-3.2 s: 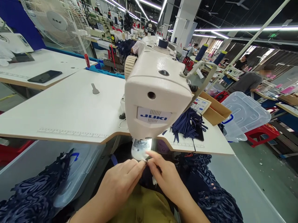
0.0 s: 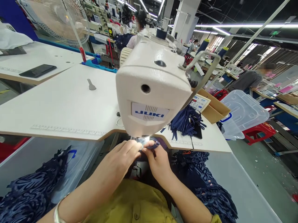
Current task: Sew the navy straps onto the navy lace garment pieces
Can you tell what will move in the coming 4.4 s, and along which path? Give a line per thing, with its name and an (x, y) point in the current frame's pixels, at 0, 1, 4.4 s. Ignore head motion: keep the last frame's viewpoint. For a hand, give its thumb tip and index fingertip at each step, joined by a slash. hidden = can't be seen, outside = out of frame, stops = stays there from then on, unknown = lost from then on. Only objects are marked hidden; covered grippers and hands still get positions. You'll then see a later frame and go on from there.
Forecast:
navy lace garment piece with strap: (145, 152) (138, 146) hidden
bundle of navy lace garment pieces: (207, 193) (207, 193) (211, 188)
left hand: (136, 156)/(143, 150) (142, 156)/(147, 148) (151, 179)/(150, 179)
right hand: (145, 149)/(144, 149) (149, 133)/(144, 133) (205, 171)/(207, 170)

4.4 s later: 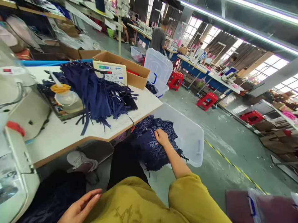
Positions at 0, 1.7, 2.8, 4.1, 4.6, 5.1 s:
bundle of navy lace garment pieces: (155, 146) (168, 136) (167, 137) (164, 129) (156, 138) (144, 158)
left hand: (101, 194)/(105, 192) (168, 148)/(166, 132) (155, 132)/(154, 128) (170, 107)/(177, 101) (150, 139)/(166, 129) (104, 193)/(119, 177)

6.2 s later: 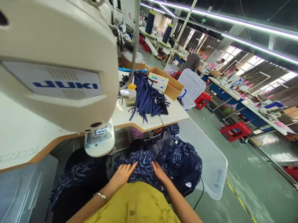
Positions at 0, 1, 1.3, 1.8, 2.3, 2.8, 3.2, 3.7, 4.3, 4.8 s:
bundle of navy lace garment pieces: (161, 162) (152, 168) (155, 167) (149, 166) (156, 151) stops
navy lace garment piece: hidden hidden hidden hidden (115, 167) (106, 178) (68, 215) (103, 189) (106, 159) (107, 159)
left hand: (133, 174)/(134, 165) (119, 174)/(115, 172) (114, 177)/(112, 176) (106, 175)/(104, 171) (104, 169)/(114, 178) (54, 175)/(61, 169) (64, 201)/(75, 178) (92, 179)/(100, 163) (92, 162)/(105, 148) (93, 160)/(98, 145)
right hand: (150, 162)/(151, 160) (144, 155)/(145, 153) (145, 152)/(146, 150) (122, 173)/(120, 166) (122, 155)/(116, 150) (116, 164)/(115, 166) (82, 217)/(65, 198) (112, 160)/(119, 163) (116, 137)/(114, 134) (109, 133)/(106, 140)

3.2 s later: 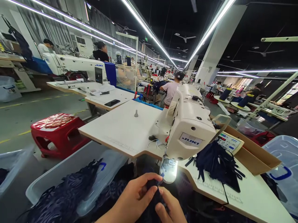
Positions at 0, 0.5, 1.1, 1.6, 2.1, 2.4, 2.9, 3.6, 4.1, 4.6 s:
navy lace garment piece: (153, 201) (169, 206) (172, 184) (173, 185) (173, 186) (173, 186) (172, 187) (173, 188) (177, 192) (172, 194)
left hand: (156, 189)/(161, 181) (169, 190)/(175, 183) (164, 179)/(174, 174) (164, 178)/(172, 169) (165, 178)/(171, 168) (164, 179)/(171, 169) (164, 179)/(169, 168) (167, 177)/(171, 167) (150, 164)/(152, 166) (162, 183)/(175, 178)
right hand: (157, 212)/(151, 190) (179, 189)/(180, 197) (181, 171)/(180, 168) (179, 165)/(175, 169) (178, 165)/(176, 170) (179, 165)/(176, 168) (178, 166)/(176, 172) (179, 171)/(178, 173) (192, 186)/(192, 188) (174, 168)/(175, 168)

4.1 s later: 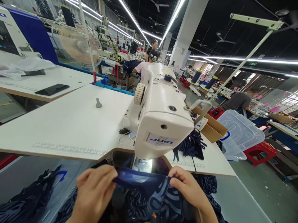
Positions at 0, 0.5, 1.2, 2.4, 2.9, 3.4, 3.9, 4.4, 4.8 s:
navy lace garment piece: (151, 195) (146, 199) (149, 191) hidden (148, 189) (151, 192) (151, 193) (151, 192) (152, 190)
navy strap: hidden hidden hidden (167, 145) (170, 158) (162, 156) (155, 161) (151, 163) (150, 164)
left hand: (114, 175)/(118, 176) (134, 190)/(149, 179) (133, 183)/(148, 169) unknown
right hand: (168, 179)/(168, 181) (148, 166)/(149, 166) (154, 159)/(153, 159) (171, 139)/(169, 142) (168, 164)/(167, 163) (158, 157)/(160, 161) (152, 162)/(155, 165) (152, 161)/(154, 164) (152, 160)/(154, 162)

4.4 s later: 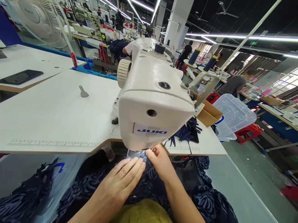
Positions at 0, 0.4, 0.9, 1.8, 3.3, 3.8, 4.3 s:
navy lace garment piece: (147, 180) (148, 178) (151, 180) (152, 177) stops
left hand: (131, 180)/(145, 169) (136, 174)/(148, 167) (136, 174)/(147, 162) (146, 165)/(146, 155) (145, 168)/(144, 157) (146, 165)/(145, 154) (145, 165)/(145, 155)
right hand: (147, 150)/(149, 152) (147, 149)/(149, 151) (147, 147)/(146, 147) (145, 141)/(137, 136) (144, 142)/(138, 139) (146, 142)/(140, 145) (145, 140)/(140, 132)

